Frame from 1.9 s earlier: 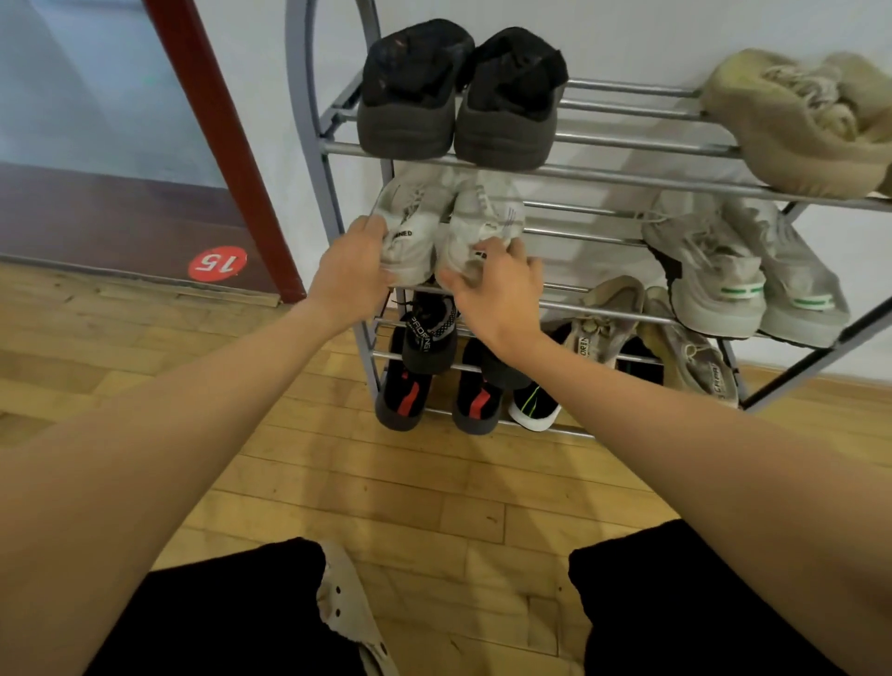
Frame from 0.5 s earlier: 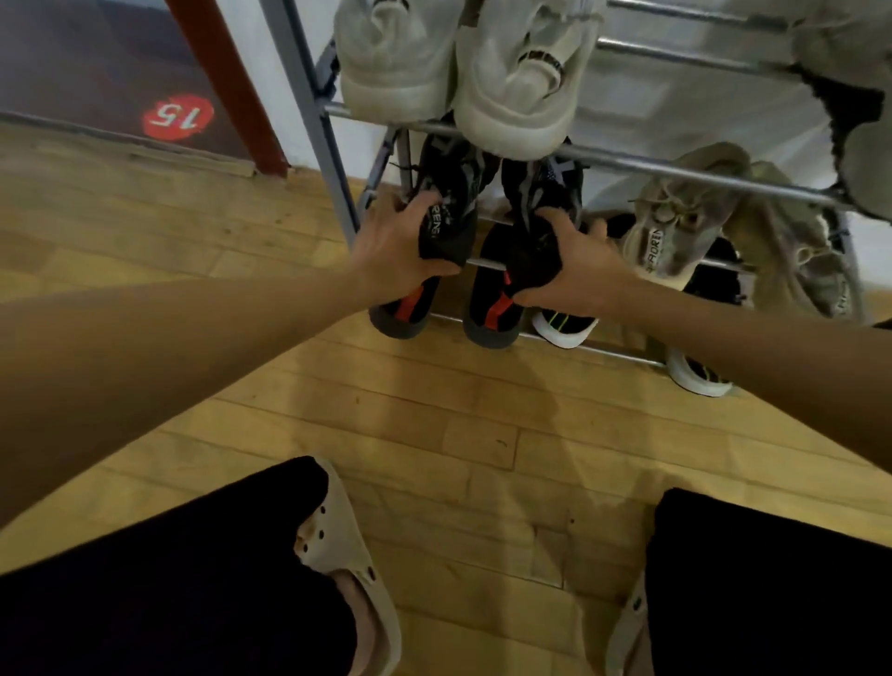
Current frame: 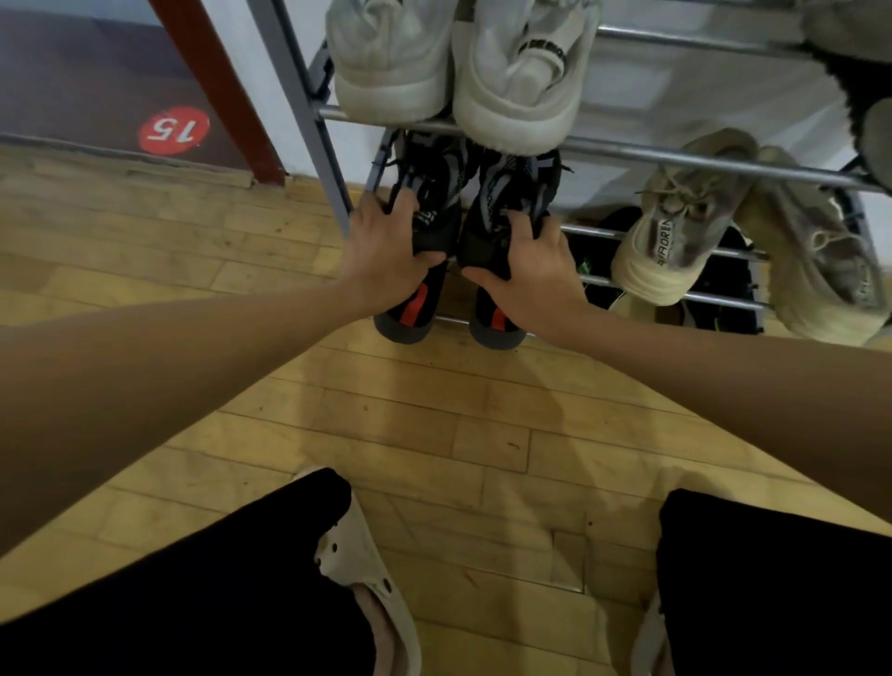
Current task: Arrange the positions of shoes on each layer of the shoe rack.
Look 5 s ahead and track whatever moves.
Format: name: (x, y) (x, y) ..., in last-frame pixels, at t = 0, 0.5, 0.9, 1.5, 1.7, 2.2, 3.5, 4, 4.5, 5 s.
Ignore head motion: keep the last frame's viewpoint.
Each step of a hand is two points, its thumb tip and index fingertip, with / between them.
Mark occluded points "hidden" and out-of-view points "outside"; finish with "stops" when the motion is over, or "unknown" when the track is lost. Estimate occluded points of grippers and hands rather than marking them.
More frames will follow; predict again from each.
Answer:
beige lace-up sneaker: (680, 216) (680, 216) (680, 216) (683, 218) (695, 218) (737, 227) (731, 233) stops
beige lace-up sneaker: (811, 251) (811, 251) (811, 251) (803, 253) (811, 256) (825, 250) (827, 262) stops
black sneaker with green stripes: (599, 258) (599, 258) (599, 258) (599, 258) (599, 258) (599, 258) (645, 274) (668, 277) (712, 329) (712, 306)
black sneaker with green stripes: (725, 286) (725, 286) (725, 286) (725, 286) (725, 286) (725, 286) (725, 286) (775, 329) (842, 363) (702, 332)
left hand: (439, 250)/(409, 212) (424, 255)/(393, 198) (563, 324)/(573, 275) (676, 294)/(681, 248) (698, 298)/(693, 269) (785, 289)/(766, 265) (564, 346)/(586, 299) (601, 337)/(615, 336) (653, 357)/(645, 352) (646, 352)/(631, 346)
right hand: (466, 269)/(512, 208) (466, 273)/(509, 193) (706, 344)/(697, 280) (813, 330)/(834, 276) (829, 331)/(847, 295) (838, 323)/(860, 287) (687, 380)/(731, 329) (688, 355)/(746, 324) (724, 397)/(776, 351) (649, 399)/(694, 336)

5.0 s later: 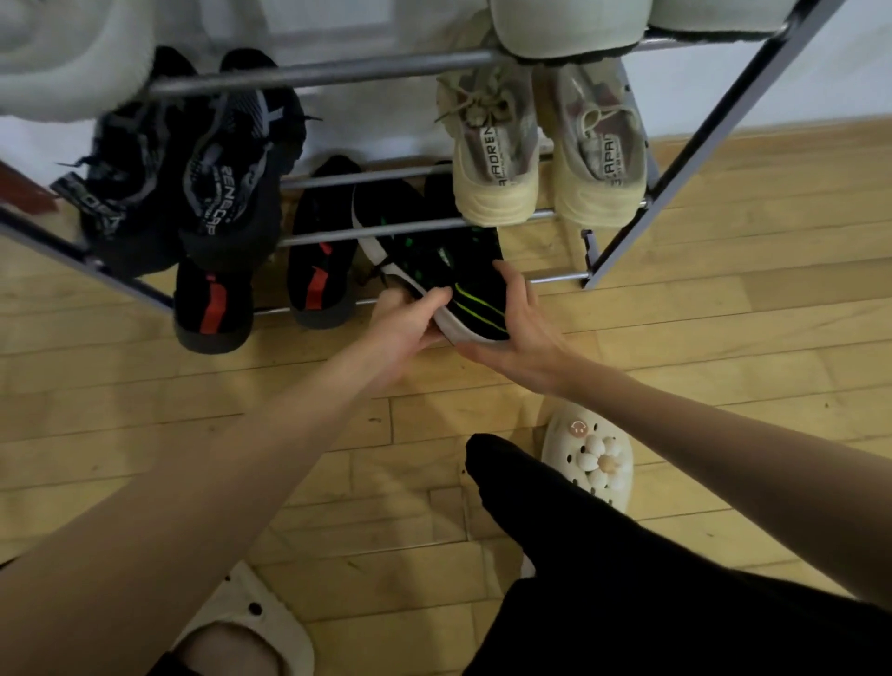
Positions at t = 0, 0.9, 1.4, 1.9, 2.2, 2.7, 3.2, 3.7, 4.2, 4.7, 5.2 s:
black sneaker with green stripes: (460, 230) (496, 244) (552, 238) (554, 247) (555, 248) (550, 242) stops
black sneaker with green stripes: (435, 265) (389, 287) (435, 268) (481, 257) (488, 249) (472, 232) stops
black sneaker with red stripe: (213, 302) (213, 302) (213, 302) (213, 302) (213, 302) (213, 302) (194, 293) (213, 297) (273, 311) (289, 318) (227, 400)
black sneaker with red stripe: (323, 244) (323, 244) (323, 244) (323, 244) (323, 244) (323, 244) (323, 244) (330, 260) (370, 276) (381, 309) (260, 331)
left hand: (448, 292)/(442, 288) (380, 309)/(379, 290) (434, 284)/(428, 272) (465, 258)/(459, 246) (469, 233)/(455, 228) (458, 305)/(452, 259) (236, 338)/(205, 303) (184, 302)/(199, 323) (259, 339)/(266, 344) (280, 357)/(284, 367) (242, 379)/(268, 377)
right hand: (454, 341)/(492, 261) (480, 296)/(535, 241) (522, 275)/(572, 232) (551, 300)/(564, 258) (551, 298)/(565, 259) (550, 318)/(561, 263) (344, 319)/(358, 293) (324, 291)/(343, 291) (390, 335)/(396, 316) (403, 356)/(403, 352) (273, 357)/(274, 366)

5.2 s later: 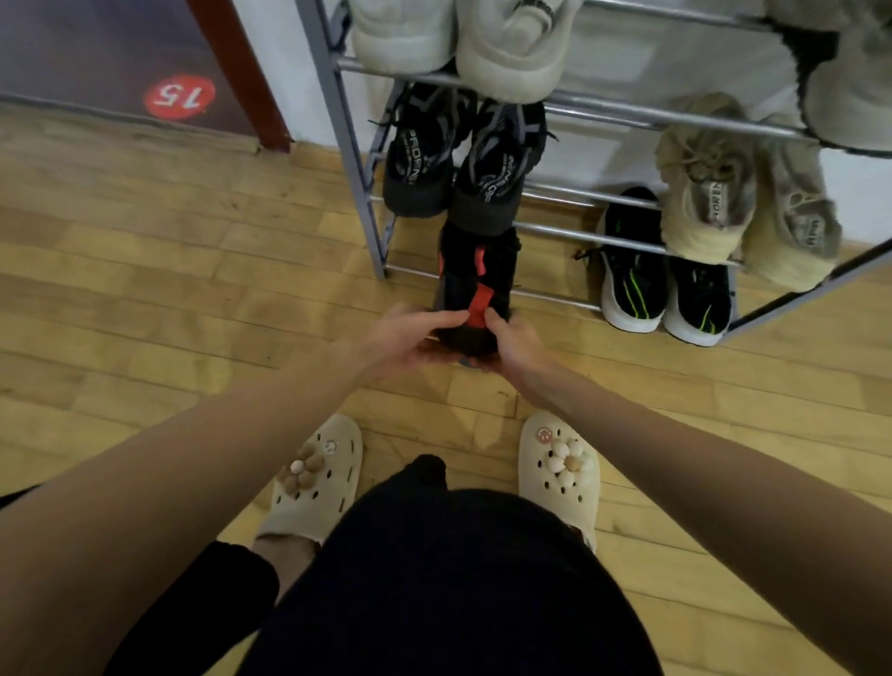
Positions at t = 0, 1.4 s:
black sneaker with red stripe: (453, 328) (506, 271)
black sneaker with red stripe: (477, 286) (426, 262)
left hand: (469, 315)/(468, 323) (417, 298)/(416, 287)
right hand: (485, 308)/(475, 317) (483, 298)/(529, 263)

